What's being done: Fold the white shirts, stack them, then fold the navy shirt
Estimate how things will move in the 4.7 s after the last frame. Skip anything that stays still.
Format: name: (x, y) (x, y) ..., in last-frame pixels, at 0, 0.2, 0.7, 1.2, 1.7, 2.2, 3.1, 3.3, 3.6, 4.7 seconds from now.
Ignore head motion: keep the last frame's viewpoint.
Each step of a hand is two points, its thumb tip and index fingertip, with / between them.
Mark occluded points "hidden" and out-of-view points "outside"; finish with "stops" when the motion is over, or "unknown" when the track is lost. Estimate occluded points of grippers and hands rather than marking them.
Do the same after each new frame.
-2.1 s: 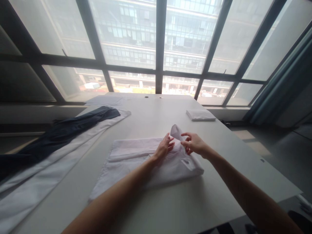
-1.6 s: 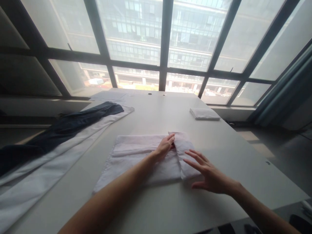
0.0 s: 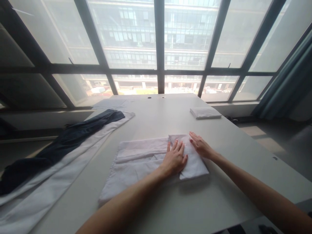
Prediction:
left hand: (187, 155)/(186, 144) (188, 155)/(186, 144) (187, 154)/(187, 144) (171, 143)/(171, 134) (171, 141)/(173, 137) (171, 143)/(175, 138) (174, 144)/(171, 137) (173, 144)/(171, 137) (173, 145)/(170, 137) (133, 150)/(131, 142)
right hand: (190, 140)/(187, 134) (189, 153)/(186, 143) (191, 142)/(188, 134) (178, 135)/(175, 131) (173, 137)/(172, 135) (177, 136)/(174, 131) (182, 135)/(181, 131) (186, 130)/(185, 126) (182, 134)/(181, 130) (181, 136)/(180, 136)

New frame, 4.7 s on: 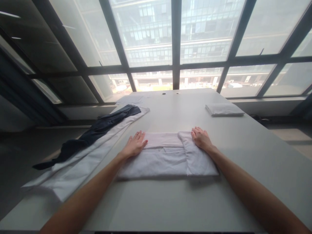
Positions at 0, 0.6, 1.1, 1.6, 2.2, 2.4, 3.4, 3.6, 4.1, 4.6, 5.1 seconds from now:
white shirt: (168, 155) (168, 156) (168, 156) (168, 156) (168, 155) (168, 155) (178, 156) (180, 156) (180, 156) (181, 156) (182, 155)
left hand: (146, 141)/(145, 134) (134, 144)/(132, 148) (138, 146)/(135, 149) unknown
right hand: (193, 133)/(191, 133) (193, 133)/(192, 133) (193, 133)/(192, 134) (193, 133)/(192, 134) (193, 133)/(192, 134) (193, 133)/(192, 134) (184, 135)/(179, 129) (178, 136)/(166, 133) (171, 138)/(161, 137) (166, 133)/(167, 134) (169, 135)/(170, 133)

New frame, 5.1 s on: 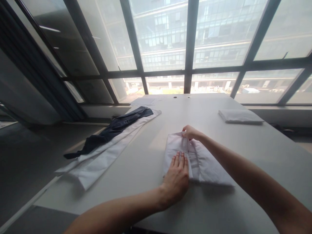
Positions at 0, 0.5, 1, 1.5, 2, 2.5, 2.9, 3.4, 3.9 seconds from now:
left hand: (185, 174)/(187, 158) (188, 166)/(186, 153) (201, 186)/(193, 160) (178, 147)/(182, 140) (180, 149)/(182, 142) (179, 146)/(181, 139) (181, 144)/(181, 136) (187, 151)/(188, 142) (185, 147)/(186, 139)
right hand: (181, 137)/(182, 136) (180, 136)/(182, 135) (183, 133)/(181, 131) (182, 180)/(172, 169) (179, 188)/(174, 166) (161, 206)/(162, 172) (161, 206)/(161, 171) (159, 192)/(156, 184) (157, 206)/(154, 181)

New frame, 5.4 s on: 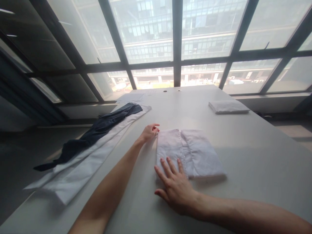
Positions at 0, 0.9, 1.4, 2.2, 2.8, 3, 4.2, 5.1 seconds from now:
left hand: (159, 128)/(160, 125) (161, 130)/(163, 128) (179, 141)/(180, 132) (180, 141)/(179, 132) (184, 144)/(181, 133) unknown

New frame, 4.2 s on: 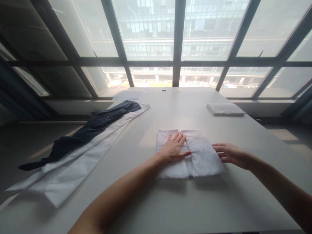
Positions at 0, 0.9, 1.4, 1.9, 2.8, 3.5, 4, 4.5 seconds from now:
white shirt: (189, 154) (185, 152) (182, 151) (171, 155) (171, 154) (171, 155) (172, 153) (175, 147)
left hand: (192, 153)/(187, 137) (184, 144)/(183, 135) (185, 164)/(182, 149) (167, 123)/(176, 130) (168, 130)/(171, 133) unknown
right hand: (211, 148)/(207, 149) (194, 142)/(190, 137) (189, 141)/(187, 135) (167, 149)/(166, 140) (189, 173)/(177, 161) (188, 174)/(182, 167) (192, 167)/(184, 166) (196, 149)/(195, 146)

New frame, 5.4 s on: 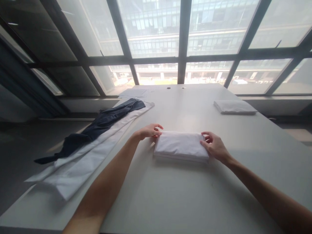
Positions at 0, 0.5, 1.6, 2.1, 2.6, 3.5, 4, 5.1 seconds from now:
white shirt: (181, 146) (184, 145) (180, 146) (178, 145) (180, 148) (181, 146) (182, 137) (229, 115)
left hand: (163, 134)/(163, 131) (192, 150)/(194, 139) (167, 138)/(167, 130) (168, 138)/(166, 130) (157, 132)/(156, 128) (165, 143)/(162, 140) (169, 136)/(165, 125) (214, 116)/(210, 110)
right hand: (200, 140)/(200, 136) (198, 145)/(197, 135) (194, 147)/(193, 137) (185, 152)/(182, 140) (211, 134)/(208, 138) (206, 143)/(204, 146) (207, 141)/(203, 140) (251, 119)/(249, 117)

